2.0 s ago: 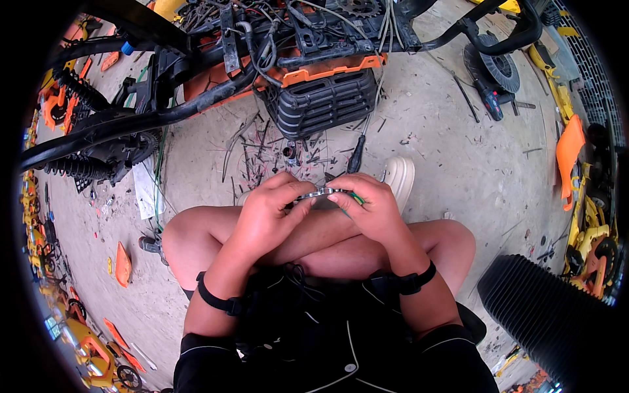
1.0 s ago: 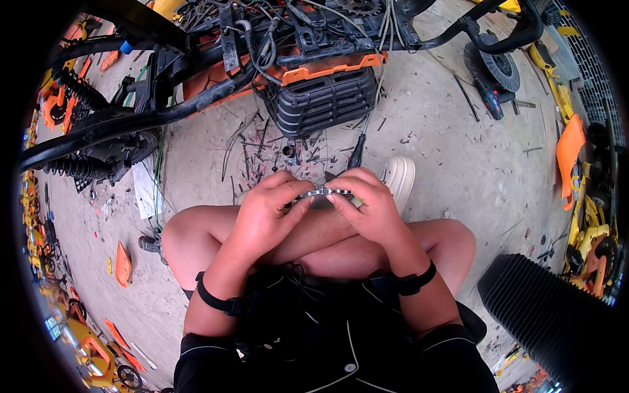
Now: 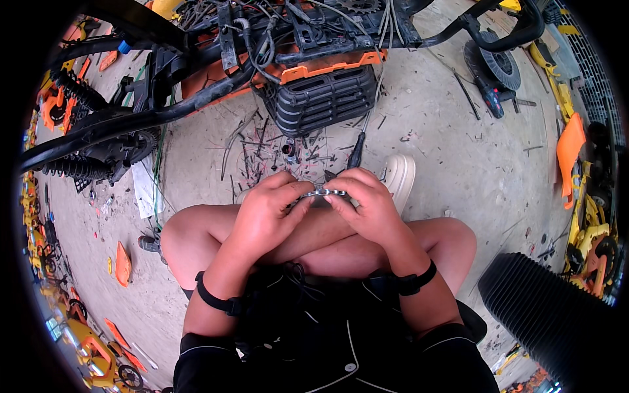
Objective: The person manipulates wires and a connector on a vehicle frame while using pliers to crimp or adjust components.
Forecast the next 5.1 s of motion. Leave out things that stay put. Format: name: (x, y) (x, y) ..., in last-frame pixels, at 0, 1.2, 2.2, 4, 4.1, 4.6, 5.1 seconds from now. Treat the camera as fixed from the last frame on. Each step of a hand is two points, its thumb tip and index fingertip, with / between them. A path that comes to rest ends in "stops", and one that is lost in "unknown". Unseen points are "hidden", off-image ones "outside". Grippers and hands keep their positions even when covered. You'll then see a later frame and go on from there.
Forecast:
metal roller chain: (320, 193) (320, 191) (304, 189) (268, 180) (268, 181) (282, 186) (297, 188)
green and yellow pliers: (351, 199) (354, 196) (346, 188) (339, 188) (332, 213) (332, 190) (329, 199)
left hand: (308, 202)/(311, 188) (311, 201)/(308, 190) (310, 195)/(310, 184) (293, 175)/(289, 164) (293, 176)/(287, 165) (310, 185)/(304, 176) (317, 190)/(308, 183)
right hand: (330, 198)/(330, 186) (333, 197)/(332, 186) (327, 192)/(329, 177) (343, 204)/(324, 181) (334, 225)/(311, 202) (328, 218)/(320, 188) (331, 226)/(328, 191)

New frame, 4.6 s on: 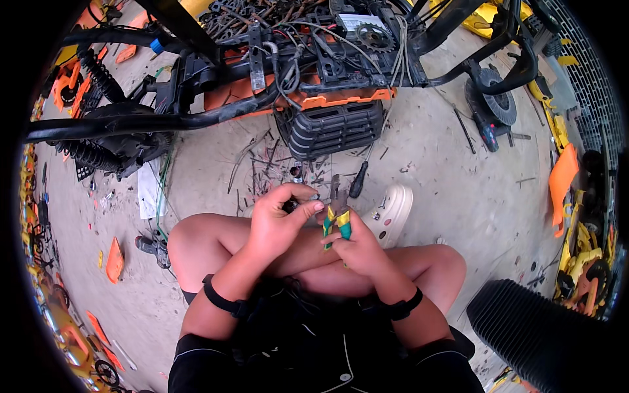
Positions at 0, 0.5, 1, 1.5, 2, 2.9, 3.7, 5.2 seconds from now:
metal roller chain: (294, 204) (308, 207) (312, 210) (318, 209) (335, 210) (332, 230) (333, 223) (323, 207)
green and yellow pliers: (337, 212) (332, 221) (334, 222) (338, 223) (349, 224) (347, 244) (345, 234) (345, 218)
left hand: (319, 205)/(314, 197) (325, 211)/(318, 204) (326, 215)/(316, 208) (329, 217)/(321, 205) (330, 219)/(323, 210) (328, 235)/(317, 226) (338, 234)/(333, 214) (323, 211)/(324, 201)
right hand: (331, 238)/(325, 210) (332, 246)/(332, 213) (336, 244)/(334, 214) (335, 238)/(333, 220) (341, 240)/(338, 224) (337, 262)/(334, 252) (339, 249)/(334, 219) (341, 233)/(342, 200)

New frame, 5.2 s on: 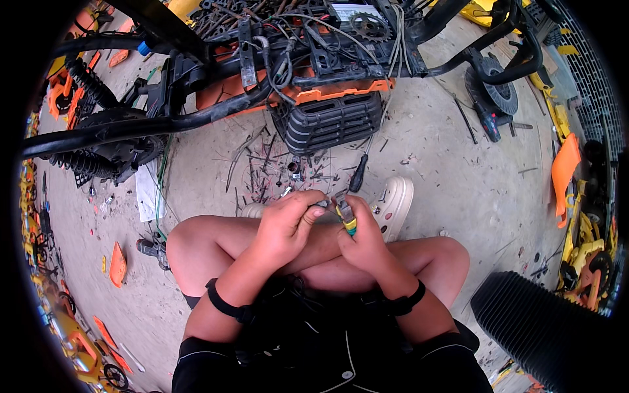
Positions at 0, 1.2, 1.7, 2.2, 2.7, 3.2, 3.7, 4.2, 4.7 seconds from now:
metal roller chain: (321, 204) (330, 206) (328, 212) (326, 208) (317, 207) (318, 232) (315, 223) (300, 203) (305, 191)
green and yellow pliers: (345, 214) (344, 218) (344, 220) (354, 210) (351, 214) (356, 212) (337, 224) (341, 219) (341, 219)
left hand: (322, 209)/(323, 199) (328, 213)/(323, 207) (327, 213)/(325, 218) (322, 207)/(328, 217) (313, 200)/(329, 207) (304, 194)/(318, 210) (309, 189)/(325, 201) (298, 187)/(313, 190) (303, 192)/(315, 188)
right hand: (342, 230)/(342, 196) (342, 231)/(341, 203) (343, 230)/(342, 204) (347, 221)/(349, 200) (343, 209)/(339, 205) (345, 211)/(345, 199) (343, 209)/(352, 195) (355, 175)/(365, 169) (344, 184)/(351, 172)

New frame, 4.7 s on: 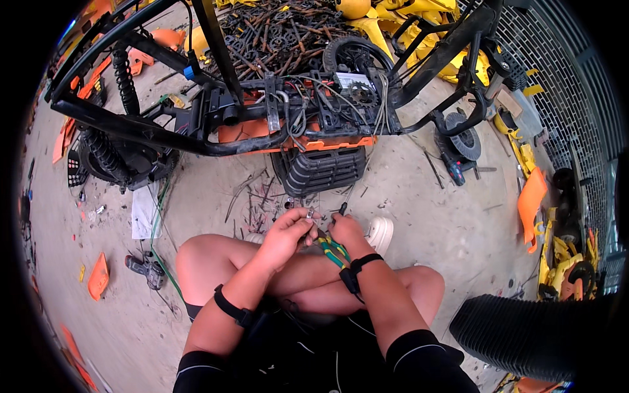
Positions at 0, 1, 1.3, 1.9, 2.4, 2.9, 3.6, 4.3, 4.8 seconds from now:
metal roller chain: (310, 218) (299, 206) (298, 206) (308, 212) (301, 215) (308, 230) (323, 264) (326, 264) (322, 260)
long black-handled flat screwdriver: (346, 200) (363, 252) (360, 254) (360, 261) (351, 271) (363, 279) (392, 282) (386, 294) (414, 243)
left hand: (309, 219)/(318, 216) (299, 209)/(308, 200) (299, 211)/(304, 200) (310, 220)/(315, 213) (300, 222)/(303, 221) (307, 235)/(306, 240) (321, 271)/(310, 274) (322, 272)/(313, 274) (316, 267)/(319, 273)
right hand: (331, 224)/(337, 215) (412, 308)/(410, 285) (410, 308)/(404, 288) (385, 300)/(389, 286) (376, 309)/(380, 295) (391, 309)/(395, 296) (434, 301)/(430, 286) (425, 320)/(418, 308) (399, 275)/(397, 272)

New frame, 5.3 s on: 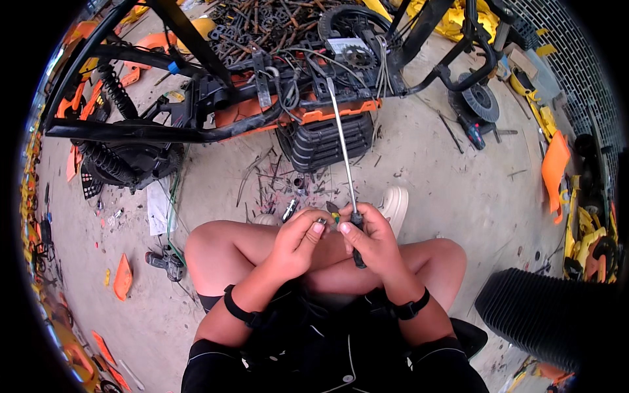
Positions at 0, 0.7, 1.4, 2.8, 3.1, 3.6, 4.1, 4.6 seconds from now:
metal roller chain: (320, 222) (324, 210) (335, 218) (331, 228) (330, 230) (330, 232) (329, 224) (315, 213)
long black-handled flat screwdriver: (349, 179) (361, 181) (354, 183) (344, 185) (344, 187) (350, 187) stops
left hand: (323, 224)/(330, 218) (327, 216)/(330, 212) (335, 224)/(333, 213) (334, 231)/(333, 224) (333, 233)/(331, 227) (329, 234)/(331, 229) (329, 228)/(329, 221) (310, 209)/(310, 201)
right hand: (343, 224)/(340, 213) (355, 218)/(352, 215) (343, 223)/(340, 216) (340, 228)/(337, 224) (340, 230)/(337, 226) (339, 232)/(334, 227) (340, 224)/(333, 220) (362, 215)/(353, 213)

